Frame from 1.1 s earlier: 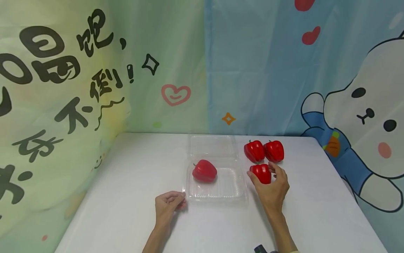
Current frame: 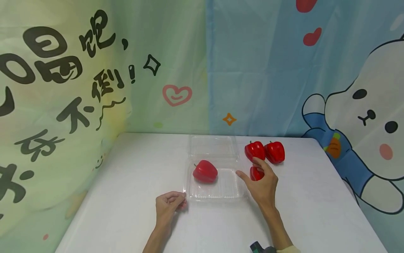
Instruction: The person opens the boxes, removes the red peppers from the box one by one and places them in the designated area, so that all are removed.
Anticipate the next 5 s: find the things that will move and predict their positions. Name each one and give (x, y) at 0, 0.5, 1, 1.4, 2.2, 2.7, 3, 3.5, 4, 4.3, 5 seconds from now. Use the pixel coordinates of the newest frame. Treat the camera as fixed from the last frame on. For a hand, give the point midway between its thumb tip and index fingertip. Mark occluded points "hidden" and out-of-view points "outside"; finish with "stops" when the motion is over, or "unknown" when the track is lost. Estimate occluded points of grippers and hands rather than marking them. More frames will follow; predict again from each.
right hand: (252, 164) (244, 165) (235, 167) (229, 168) (222, 169) (220, 169) stops

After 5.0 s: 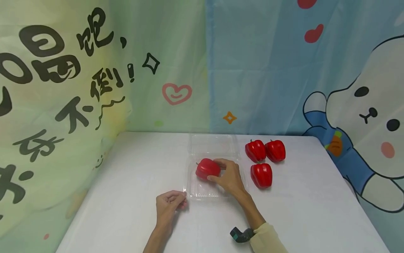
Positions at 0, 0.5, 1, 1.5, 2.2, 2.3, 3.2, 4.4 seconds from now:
red bell pepper: (208, 169) (210, 169) (211, 169) (212, 169) (214, 169) (215, 169) (217, 168) (220, 167)
right hand: (218, 167) (220, 167) (221, 167) (222, 167) (225, 166) (225, 166) (228, 166) (230, 165)

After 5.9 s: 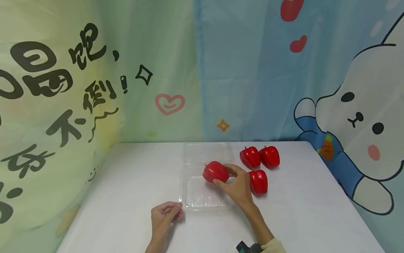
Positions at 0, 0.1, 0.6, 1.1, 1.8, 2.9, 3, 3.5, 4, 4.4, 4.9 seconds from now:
red bell pepper: (216, 173) (216, 173) (217, 172) (219, 171) (221, 169) (226, 167) (227, 167) (231, 165) (236, 165) (238, 164) (241, 163)
right hand: (226, 171) (226, 171) (228, 170) (229, 169) (230, 168) (237, 165) (238, 165) (242, 164) (246, 163) (249, 163) (253, 163)

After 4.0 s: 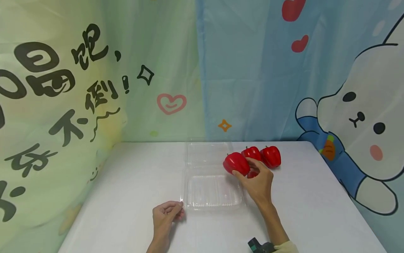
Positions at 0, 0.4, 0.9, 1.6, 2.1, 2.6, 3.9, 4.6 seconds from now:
red bell pepper: (237, 164) (239, 164) (243, 163) (249, 162) (252, 161) (258, 161) (270, 164) (276, 167)
right hand: (247, 163) (250, 163) (254, 163) (260, 161) (263, 161) (268, 160) (281, 163) (286, 166)

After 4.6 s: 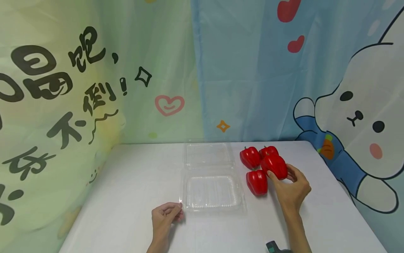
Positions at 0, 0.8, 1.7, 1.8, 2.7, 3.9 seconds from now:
red bell pepper: (275, 167) (279, 171) (281, 177) stops
right hand: (285, 166) (290, 168) (292, 176) (292, 177) (292, 179) (293, 180)

